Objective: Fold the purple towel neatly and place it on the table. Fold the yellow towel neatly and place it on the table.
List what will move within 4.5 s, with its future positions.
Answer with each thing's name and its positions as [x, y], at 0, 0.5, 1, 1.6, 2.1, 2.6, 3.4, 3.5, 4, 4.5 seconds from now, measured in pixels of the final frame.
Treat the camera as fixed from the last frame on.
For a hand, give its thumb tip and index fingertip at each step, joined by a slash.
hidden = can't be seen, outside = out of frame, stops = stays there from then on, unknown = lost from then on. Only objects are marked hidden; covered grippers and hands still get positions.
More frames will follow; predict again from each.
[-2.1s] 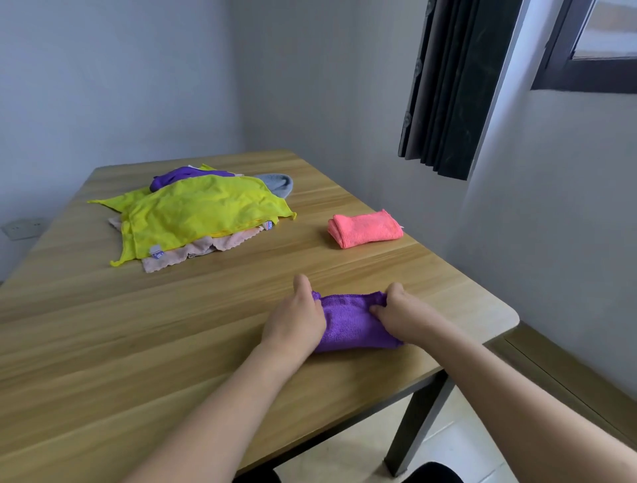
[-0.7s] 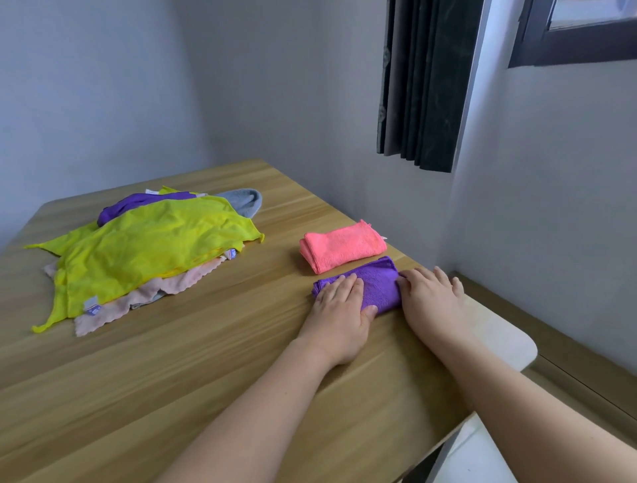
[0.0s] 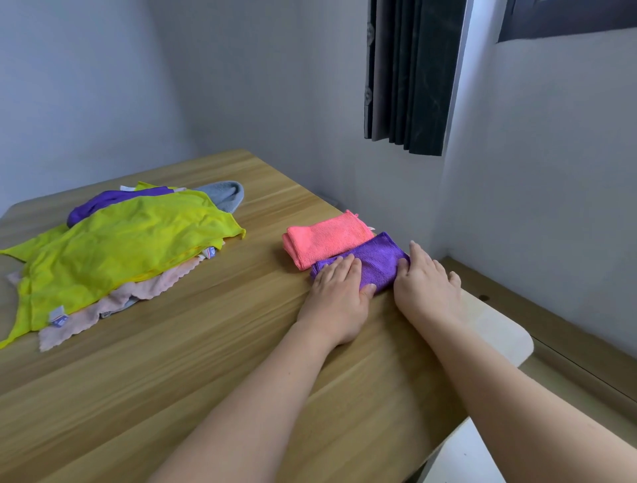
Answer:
yellow towel: [124, 245] [124, 245] [124, 245] [124, 245] [117, 247] [115, 246] [192, 196] [195, 217] [253, 206] [190, 231]
left hand: [370, 280]/[356, 252] [370, 281]/[355, 252] [232, 304]/[220, 273] [150, 289]/[149, 269] [167, 261]/[162, 259] [144, 258]/[148, 255] [31, 90]/[48, 88] [7, 74]/[24, 83] unknown
right hand: [406, 258]/[409, 249] [407, 259]/[411, 242] [313, 301]/[320, 265] [212, 288]/[215, 259] [226, 239]/[226, 231] [231, 227]/[235, 231] [270, 39]/[279, 44] [273, 16]/[280, 27] outside outside

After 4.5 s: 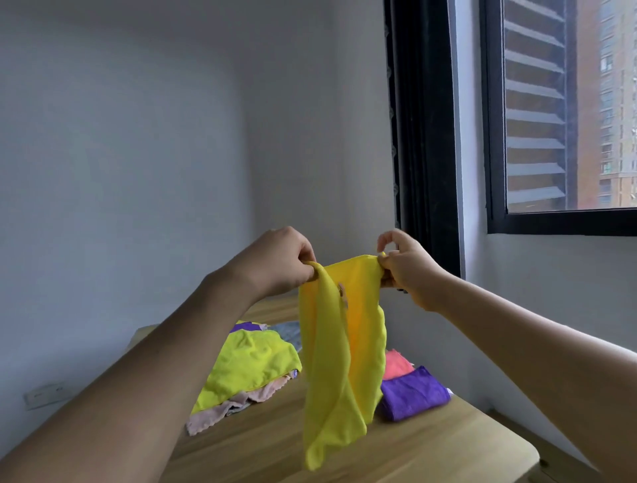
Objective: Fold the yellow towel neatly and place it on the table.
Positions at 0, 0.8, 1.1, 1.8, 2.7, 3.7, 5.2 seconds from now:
yellow towel: [341, 349] [339, 345] [328, 341] [367, 346] [362, 365] [360, 407] [350, 474]
left hand: [311, 268]/[316, 272] [343, 208]/[358, 219] [337, 202]/[340, 211] [338, 241]/[325, 248] [328, 233]/[320, 238] [317, 333]/[318, 328] [301, 432]/[295, 439]
right hand: [385, 262]/[374, 254] [399, 223]/[367, 249] [381, 252]/[372, 256] [420, 239]/[428, 218] [434, 238]/[421, 253] [399, 309]/[393, 311] [375, 426]/[377, 424]

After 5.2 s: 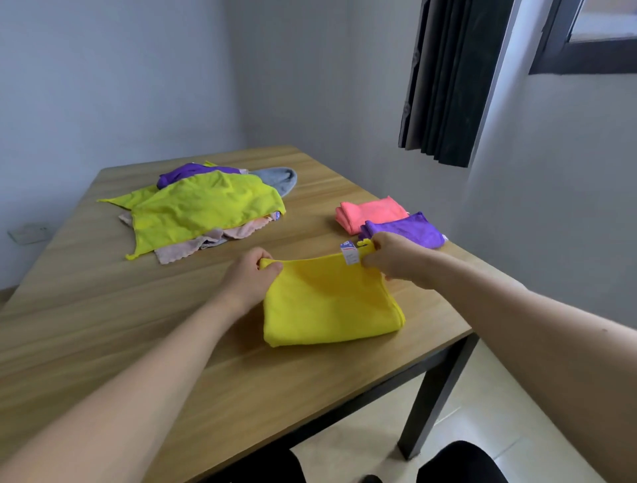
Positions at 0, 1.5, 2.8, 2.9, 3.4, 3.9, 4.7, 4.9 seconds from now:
yellow towel: [330, 301] [326, 303] [301, 270] [302, 271] [306, 274] [306, 275] [311, 273] [314, 272]
left hand: [281, 262]/[273, 269] [280, 266]/[274, 263] [271, 269]/[262, 286] [272, 270]/[262, 285] [273, 273]/[264, 289] [270, 276]/[262, 287] [290, 325]/[294, 305] [291, 312]/[299, 298]
right hand: [364, 260]/[366, 258] [350, 259]/[344, 242] [279, 305]/[299, 267] [280, 313]/[299, 270] [308, 303]/[328, 279] [325, 316]/[326, 289] [340, 317]/[331, 301] [340, 319]/[330, 301]

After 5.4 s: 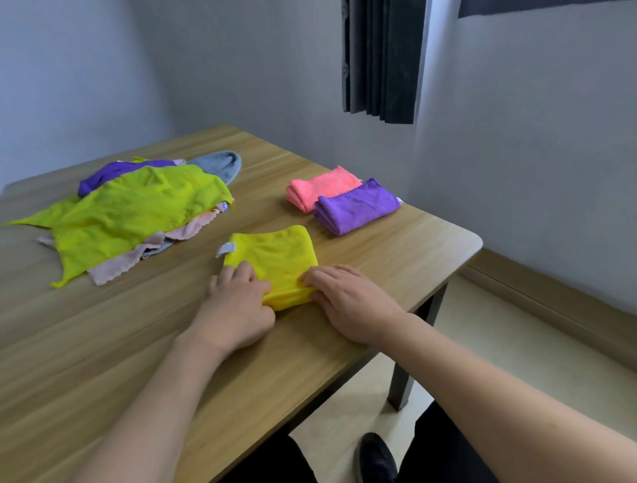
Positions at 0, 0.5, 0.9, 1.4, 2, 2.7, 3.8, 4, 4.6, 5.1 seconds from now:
yellow towel: [274, 264] [286, 280] [294, 277] [295, 285] [294, 297] [276, 272] [274, 272] [272, 272] [329, 288] [369, 264]
left hand: [265, 304]/[268, 294] [255, 320]/[252, 304] [244, 262]/[240, 273] [243, 269]/[245, 253] [261, 253]/[258, 255] [240, 257]/[252, 247] [255, 300]/[266, 272] [258, 275]/[261, 273] [309, 303]/[327, 290] [350, 244]/[367, 234]
right hand: [313, 293]/[309, 287] [325, 272]/[327, 267] [335, 255]/[334, 254] [307, 250]/[317, 240] [296, 250]/[299, 248] [279, 280]/[291, 270] [296, 277]/[306, 284] [293, 259]/[307, 279] [336, 312]/[345, 299] [406, 251]/[402, 232]

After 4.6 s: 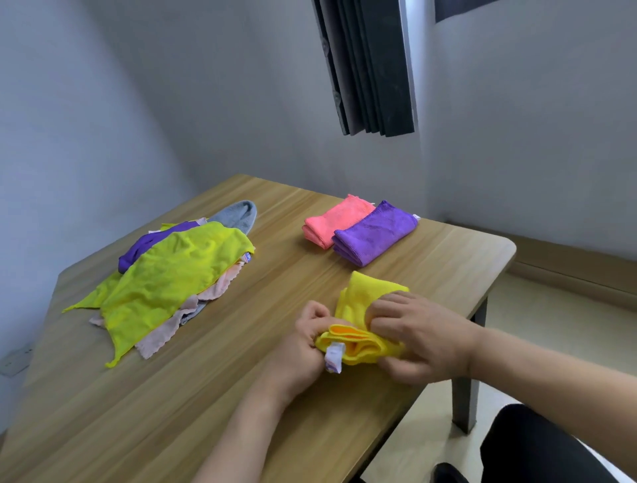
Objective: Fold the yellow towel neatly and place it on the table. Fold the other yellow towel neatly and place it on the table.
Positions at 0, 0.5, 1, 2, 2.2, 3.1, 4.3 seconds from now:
yellow towel: [364, 319] [405, 285] [406, 260] [427, 247] stops
yellow towel: [171, 277] [171, 277] [171, 277] [171, 277] [171, 277] [165, 275] [165, 260]
left hand: [345, 347]/[361, 331] [374, 279]/[389, 265] [416, 277]/[417, 269] [230, 336]/[219, 313] [221, 327]/[211, 306] [202, 296]/[205, 295] [160, 284]/[161, 268]
right hand: [374, 355]/[381, 338] [434, 276]/[426, 253] [435, 245]/[433, 224] [273, 320]/[270, 285] [254, 313]/[255, 282] [235, 269]/[231, 265] [234, 240]/[241, 239]

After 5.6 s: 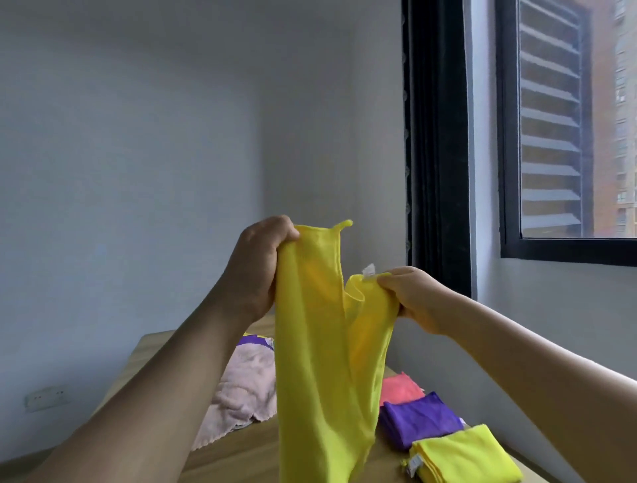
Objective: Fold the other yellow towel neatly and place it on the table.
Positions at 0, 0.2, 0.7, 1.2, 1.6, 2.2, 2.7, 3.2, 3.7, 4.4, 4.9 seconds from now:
yellow towel: [328, 359] [368, 370] [347, 365] [391, 375] [427, 392] [392, 374] [346, 401] [321, 338] outside outside outside
left hand: [296, 229]/[294, 247] [339, 209]/[333, 233] [355, 237]/[351, 256] [374, 239]/[374, 256] [405, 352]/[391, 339] [356, 256]/[349, 238] [294, 261]/[266, 259] [265, 288]/[269, 284] outside outside [265, 464]/[266, 469]
right hand: [376, 280]/[368, 285] [378, 271]/[376, 271] [408, 267]/[397, 254] [390, 276]/[388, 255] [424, 264]/[424, 275] [440, 262]/[446, 268] [409, 280]/[405, 263] [370, 277]/[365, 275] outside [356, 458]/[352, 457] [342, 449]/[340, 445]

